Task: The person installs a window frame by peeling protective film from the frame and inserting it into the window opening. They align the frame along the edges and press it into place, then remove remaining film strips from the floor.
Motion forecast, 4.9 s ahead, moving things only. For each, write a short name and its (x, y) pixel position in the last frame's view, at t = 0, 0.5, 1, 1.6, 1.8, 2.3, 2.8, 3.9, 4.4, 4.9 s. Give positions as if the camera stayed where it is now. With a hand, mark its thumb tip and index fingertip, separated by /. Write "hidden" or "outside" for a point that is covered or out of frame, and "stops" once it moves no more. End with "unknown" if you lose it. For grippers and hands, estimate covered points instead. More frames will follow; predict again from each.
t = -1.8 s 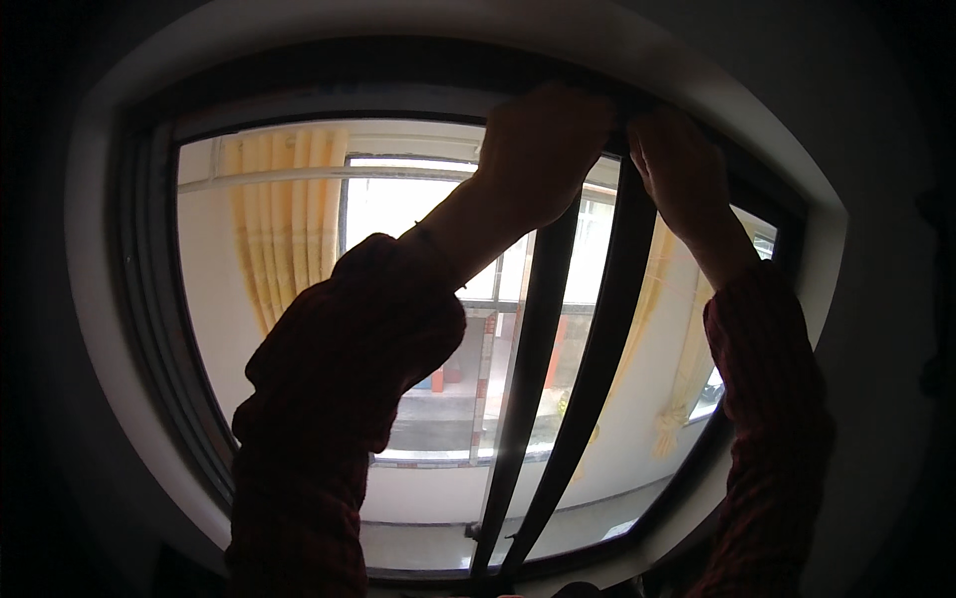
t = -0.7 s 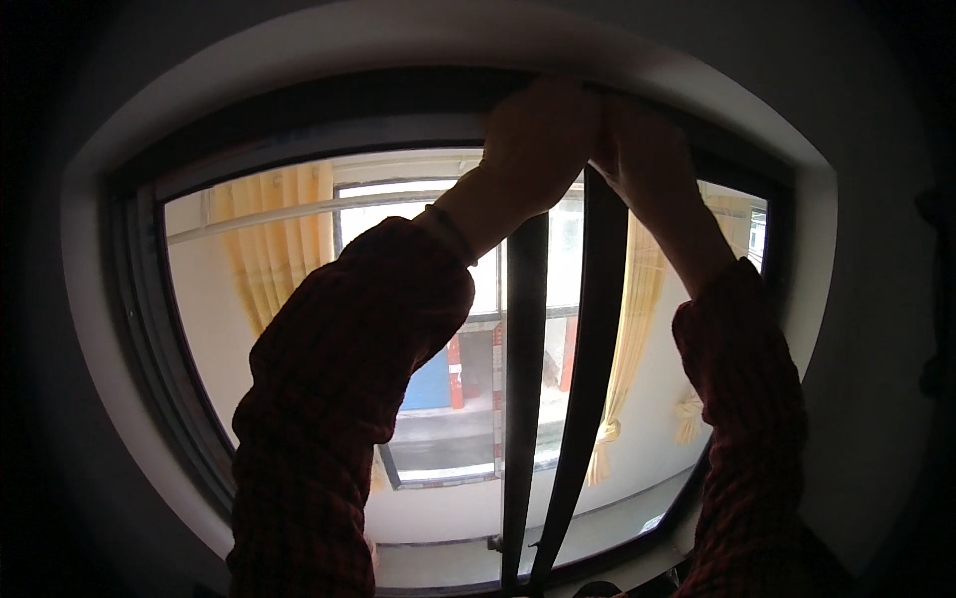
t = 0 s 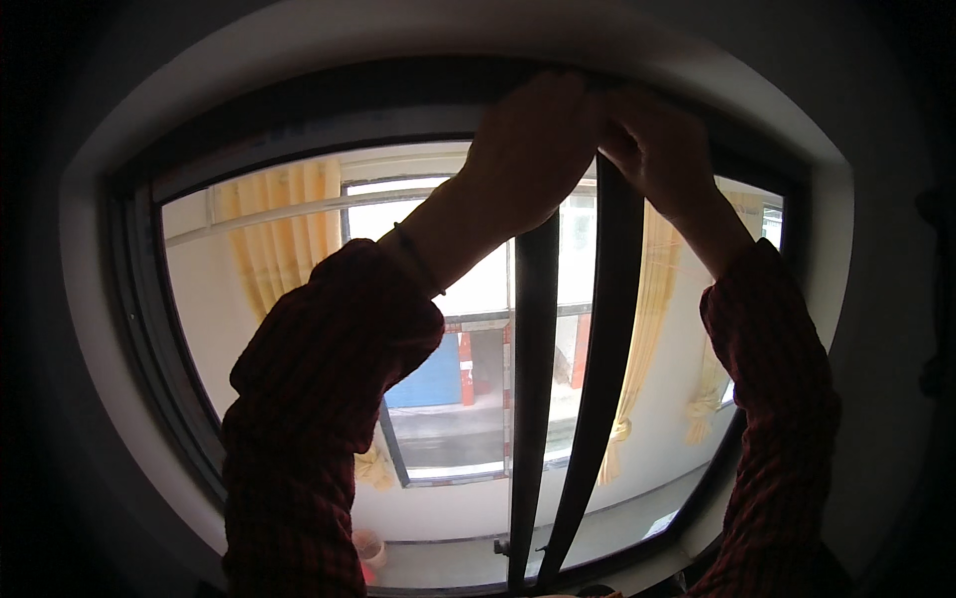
left hand: (579, 133)/(587, 119) (585, 113)/(583, 107) (569, 122)/(573, 94) (578, 117)/(577, 103) (566, 122)/(565, 108) (564, 118)/(568, 105) (563, 113)/(570, 101) (567, 129)/(578, 110) (626, 123)/(626, 117) (621, 122)/(618, 113)
right hand: (591, 134)/(599, 112) (592, 130)/(595, 107) (592, 117)/(598, 92) (583, 116)/(590, 102) (585, 118)/(592, 106) (585, 120)/(596, 106) (567, 111)/(574, 99) (593, 131)/(598, 115) (644, 129)/(635, 99) (635, 117)/(635, 89)

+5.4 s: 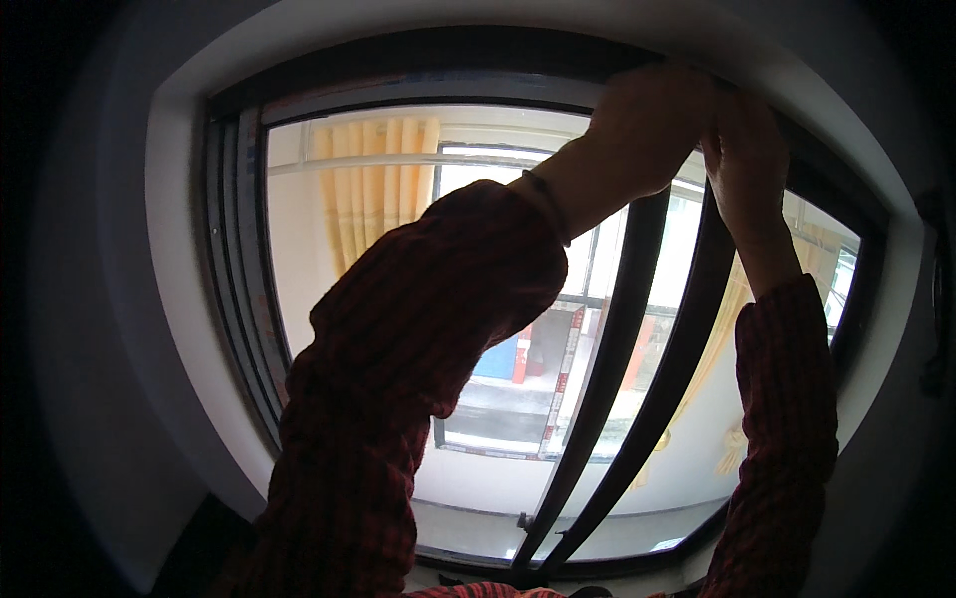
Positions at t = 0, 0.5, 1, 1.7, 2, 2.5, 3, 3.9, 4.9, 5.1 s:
dark protective film strip: (478, 85) (478, 85) (479, 88) (477, 89) (478, 87) (474, 87) (473, 86) (473, 89) (413, 90) (423, 84)
left hand: (678, 116)/(690, 113) (669, 130)/(680, 122) (682, 132)/(686, 116) (680, 125)/(683, 117) (684, 120)/(684, 111) (688, 123)/(686, 117) (685, 126)/(686, 119) (662, 115)/(673, 108) (548, 39)/(554, 41) (577, 48)/(579, 48)
right hand: (698, 115)/(700, 92) (690, 129)/(693, 122) (700, 131)/(702, 125) (729, 134)/(735, 115) (707, 129)/(705, 116) (717, 137)/(712, 123) (713, 134)/(709, 122) (752, 186)/(752, 180) (672, 249)/(722, 227) (671, 249)/(720, 226)

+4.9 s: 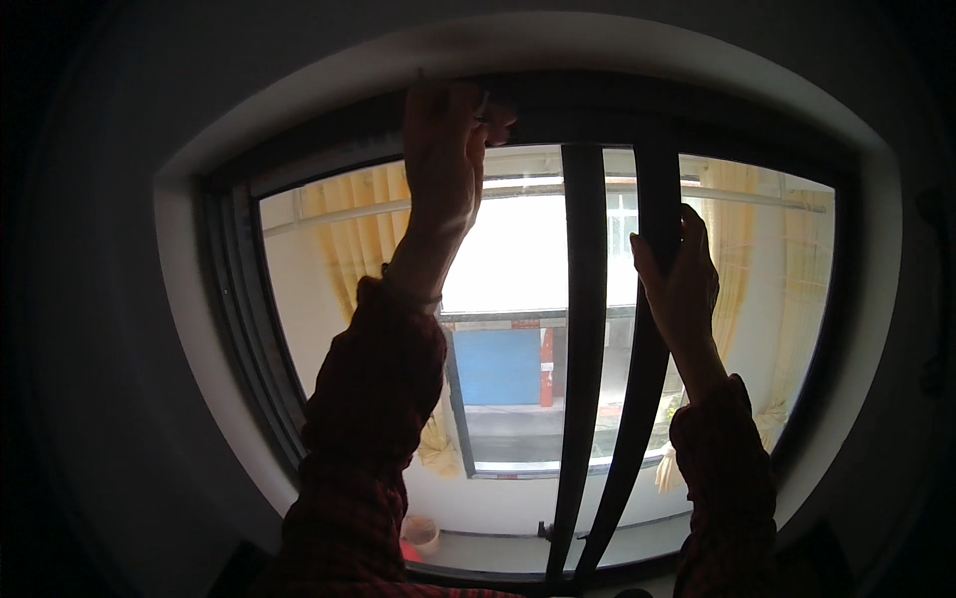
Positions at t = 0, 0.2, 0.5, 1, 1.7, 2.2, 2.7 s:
dark protective film strip: (381, 145) (390, 137) (337, 139) (266, 186) (177, 266) (169, 189) (201, 195)
left hand: (461, 89)/(468, 88) (491, 87)/(494, 85) (387, 144)/(387, 106) (228, 218)/(215, 222) (121, 361)/(119, 379) (219, 242)/(190, 201) (266, 182)/(243, 175)
right hand: (631, 242)/(678, 210) (630, 242)/(675, 209) (631, 242)/(675, 207) (641, 244)/(678, 207) (659, 237)/(694, 205) stops

